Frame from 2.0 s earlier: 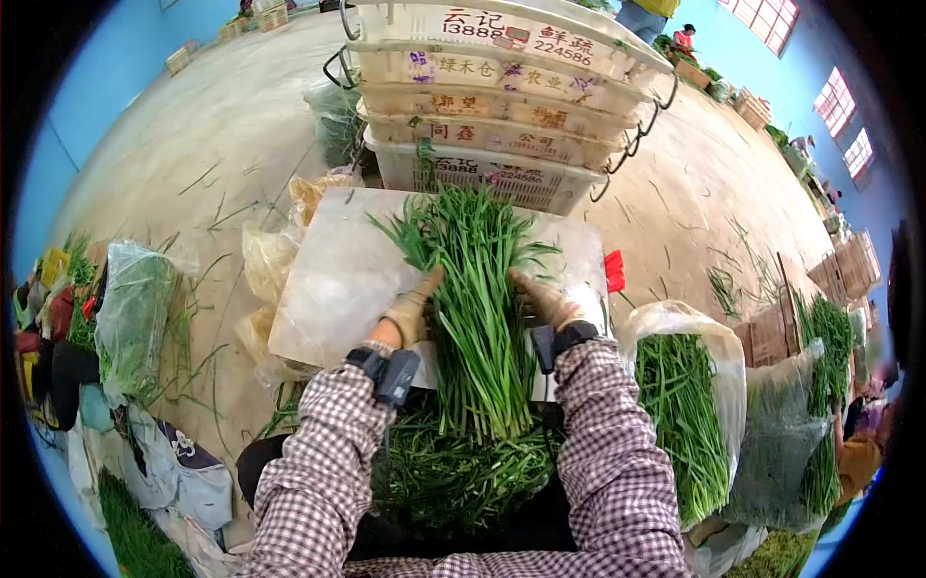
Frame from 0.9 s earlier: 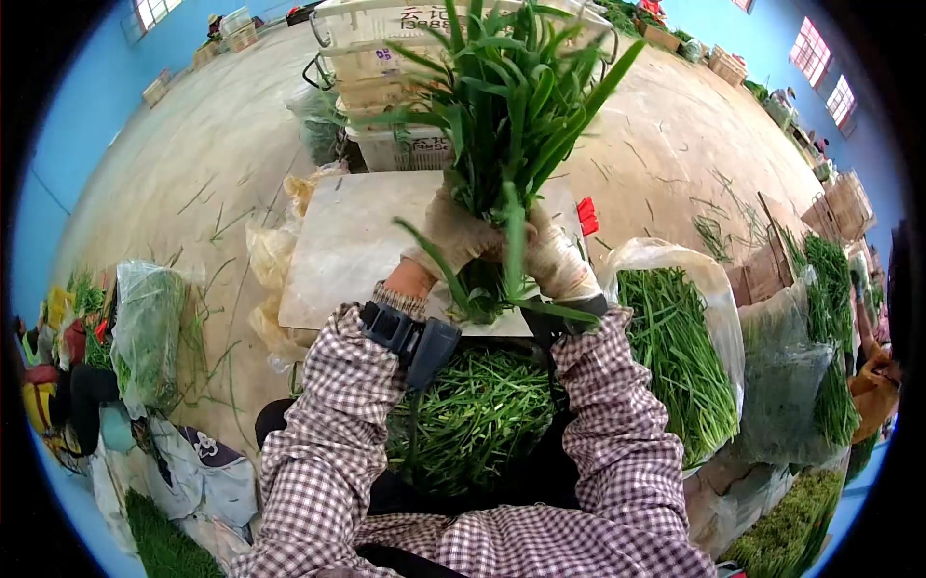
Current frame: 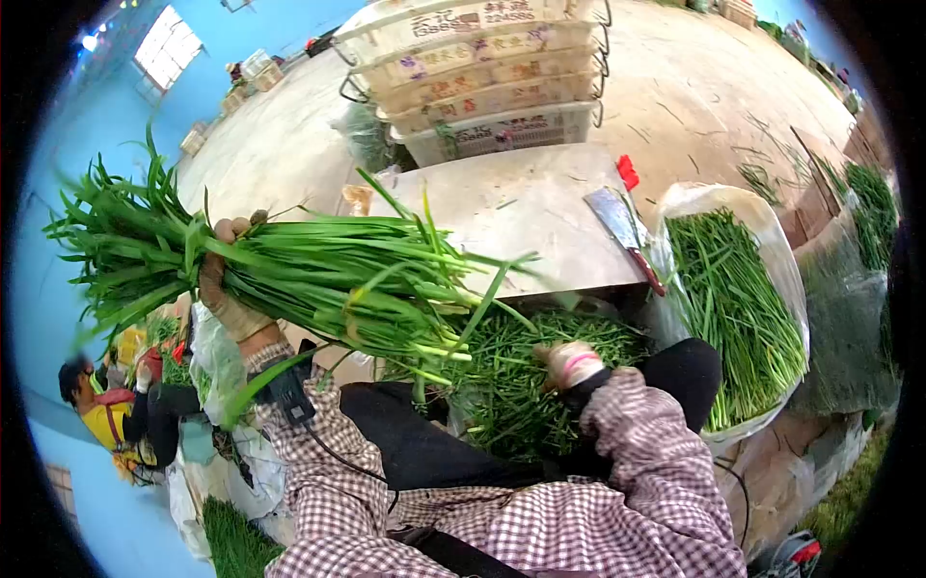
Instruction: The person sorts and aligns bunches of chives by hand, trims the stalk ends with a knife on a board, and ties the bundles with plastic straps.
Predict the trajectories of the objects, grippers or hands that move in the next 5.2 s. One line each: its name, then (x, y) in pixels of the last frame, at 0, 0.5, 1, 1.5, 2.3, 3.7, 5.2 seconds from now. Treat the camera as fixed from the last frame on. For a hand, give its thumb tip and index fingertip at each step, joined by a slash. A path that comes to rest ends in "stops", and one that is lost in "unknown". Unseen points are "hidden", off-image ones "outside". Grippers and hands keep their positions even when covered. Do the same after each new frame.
bunch of green chives: (268, 267) (278, 292) (275, 275) (292, 265) (289, 270) (313, 309) (323, 356)
left hand: (209, 253)/(225, 233) (231, 286)/(230, 238) (215, 249)/(236, 235) (241, 232)/(258, 220) (225, 225)/(243, 216) (288, 281)/(300, 267) (264, 341)/(279, 338)
right hand: (547, 377)/(542, 346) (462, 281)/(456, 265) (520, 354)/(523, 281) (525, 384)/(501, 367) (518, 364)/(514, 345) (484, 337)/(476, 339) (433, 419)/(407, 412)

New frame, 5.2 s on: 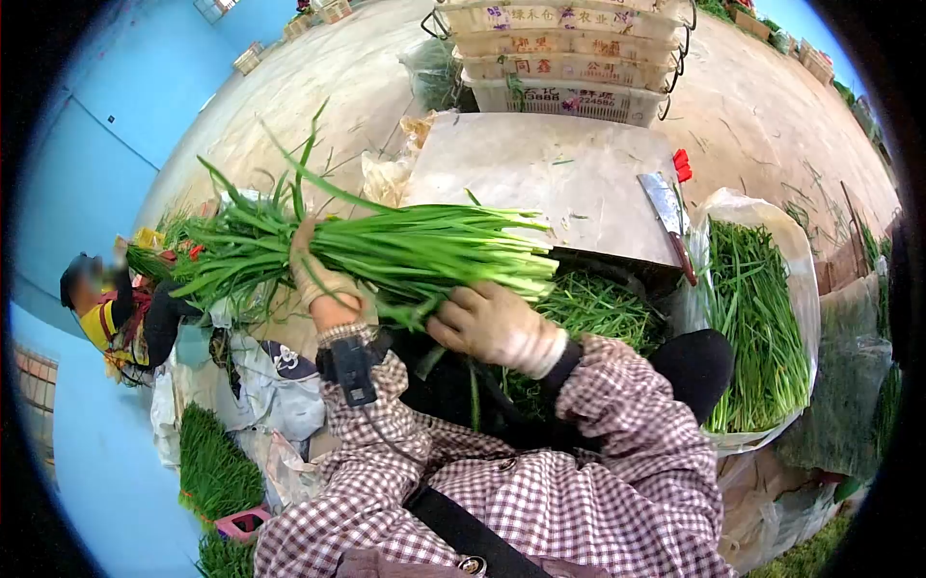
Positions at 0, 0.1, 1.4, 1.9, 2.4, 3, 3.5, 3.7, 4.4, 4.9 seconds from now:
bunch of green chives: (362, 249) (352, 275) (358, 324) (331, 336) (329, 335) (325, 329) (285, 309) (301, 304) (327, 303) (324, 303)
left hand: (304, 220)/(320, 221) (282, 257)/(298, 250) (295, 303)/(319, 293) (260, 307)/(275, 289) (260, 310)/(275, 298) (253, 297)/(264, 272) (247, 328)/(242, 286) (246, 329)/(240, 287) (250, 308)/(246, 265) (247, 313)/(237, 269)
right hand: (460, 335)/(435, 322) (521, 350)/(527, 348) (551, 297)/(541, 266) (545, 253)/(538, 249) (463, 345)/(435, 326) (524, 309)/(506, 296) (435, 266)/(435, 269) (510, 290)/(510, 286) (458, 345)/(456, 343) (454, 328)/(469, 327)

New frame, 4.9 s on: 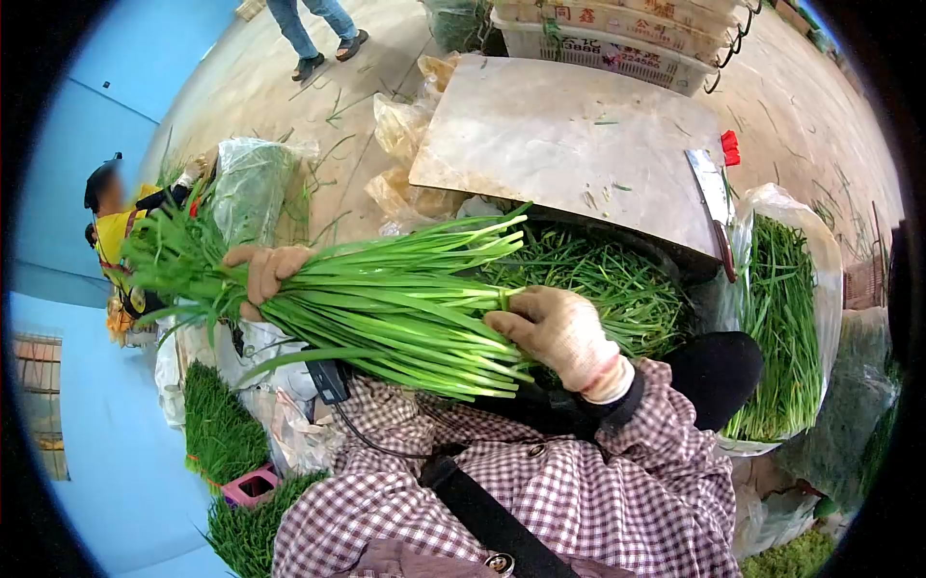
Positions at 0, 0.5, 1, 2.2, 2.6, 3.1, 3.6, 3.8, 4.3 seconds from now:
bunch of green chives: (336, 296) (313, 320) (321, 318) (311, 300) (322, 291) (345, 223) (366, 186) (383, 175) (382, 191)
left hand: (241, 317)/(224, 263) (229, 361)/(198, 305) (238, 357)/(206, 303) (207, 329)/(188, 274) (217, 302)/(209, 269) (249, 212)/(259, 197) (281, 172)/(322, 146) (285, 170)/(326, 146) (297, 173)/(330, 156)
right hand: (496, 329)/(510, 323) (620, 341)/(618, 335) (509, 268)/(499, 260) (598, 312)/(598, 285) (576, 279)/(568, 273) (618, 221)/(590, 121) (664, 197)/(665, 150) (607, 217)/(600, 198) (599, 198)/(592, 142)

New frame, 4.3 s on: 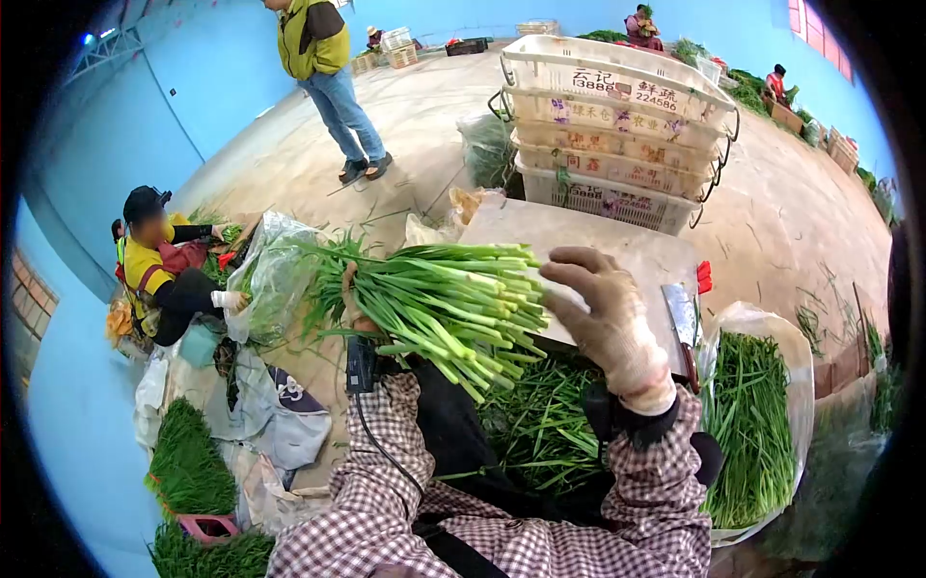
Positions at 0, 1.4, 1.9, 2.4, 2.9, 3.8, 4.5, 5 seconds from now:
bunch of green chives: (412, 296) (420, 300) (409, 281) (413, 300) (383, 367) (368, 399) stops
left hand: (352, 264)/(381, 260) (352, 270)/(381, 259) (351, 301)/(384, 266) (351, 307)/(381, 279) (339, 307)/(364, 286) (318, 342)/(337, 325) (315, 344)/(338, 325) (310, 346)/(329, 324)
right hand: (551, 307)/(550, 275) (544, 364)/(543, 350) (550, 372)/(559, 329) (508, 381)/(503, 368) (550, 340)/(545, 336) (502, 395)/(490, 379) (495, 383)/(493, 381) (515, 395)/(515, 390)

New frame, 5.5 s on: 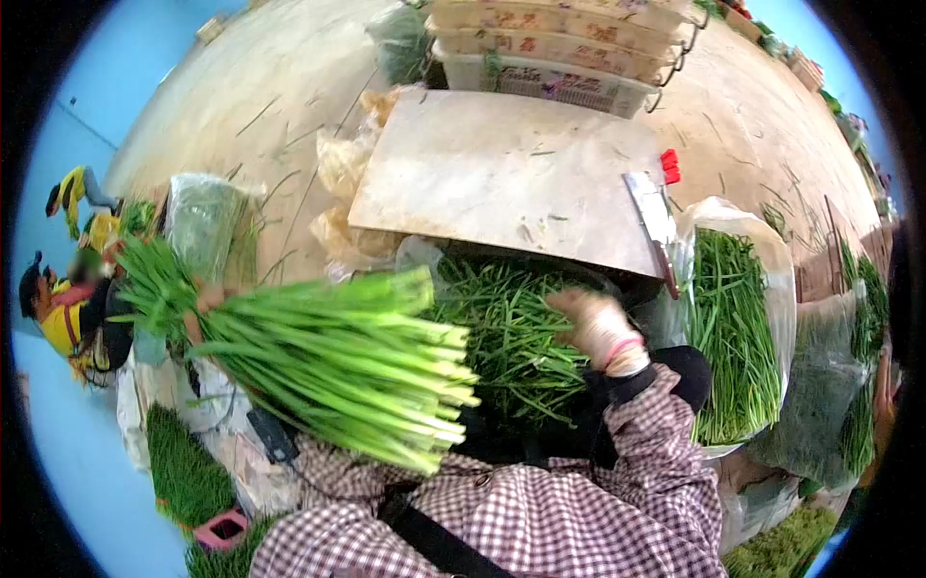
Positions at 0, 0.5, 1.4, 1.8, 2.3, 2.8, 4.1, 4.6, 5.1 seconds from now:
bunch of green chives: (297, 347) (211, 301) (287, 219) (206, 262) (247, 257) (352, 231) (368, 238) stops
left hand: (191, 325)/(198, 279) (203, 337)/(196, 249) (300, 236)/(317, 164) (209, 254)/(226, 225) (225, 243)/(240, 246) (273, 209)/(290, 215) (305, 190)/(315, 199) stops
right hand: (548, 335)/(542, 302) (489, 321)/(488, 297) (512, 372)/(505, 322) (566, 364)/(561, 323) (628, 270)/(638, 227) (730, 204)/(738, 186) (681, 139)/(687, 135) (688, 132)/(694, 134) (692, 124)/(692, 138)

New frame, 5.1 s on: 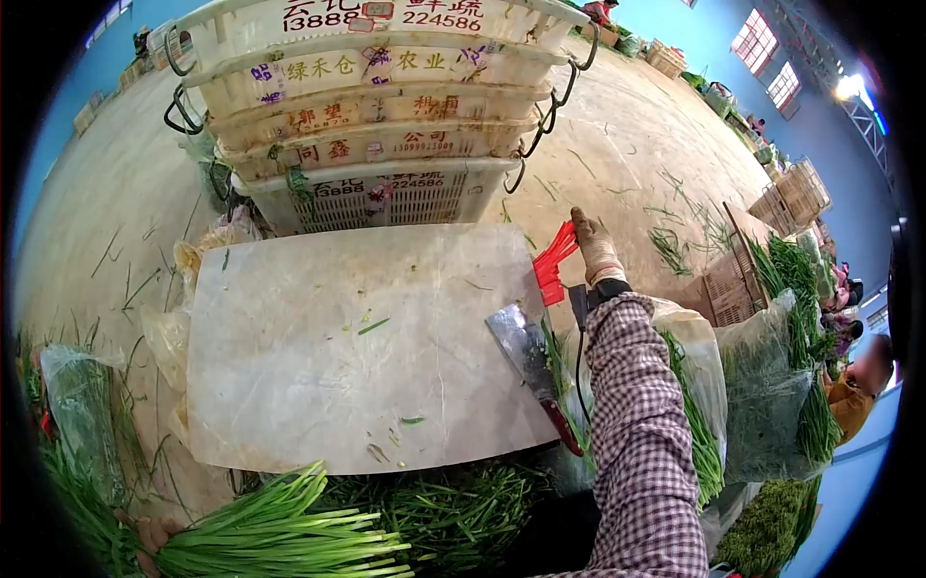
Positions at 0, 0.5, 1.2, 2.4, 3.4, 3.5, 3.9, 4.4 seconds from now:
bunch of green chives: (210, 546) (209, 546) (212, 547) (211, 548) (210, 559) (209, 563) (205, 555) outside
red plastic strap: hidden hidden hidden (565, 245) (593, 237) (593, 237) (588, 241) (348, 440)
left hand: (133, 510)/(144, 507) (133, 510)/(144, 504) (133, 515)/(142, 506) (135, 514)/(141, 499) (131, 526)/(134, 504) stops
right hand: (571, 212)/(572, 225) (551, 236)/(551, 233) (566, 235)/(570, 227) (579, 226)/(593, 223) (645, 213)/(654, 207) (621, 225)/(638, 219) (607, 207)/(611, 201) (394, 291)/(381, 280)

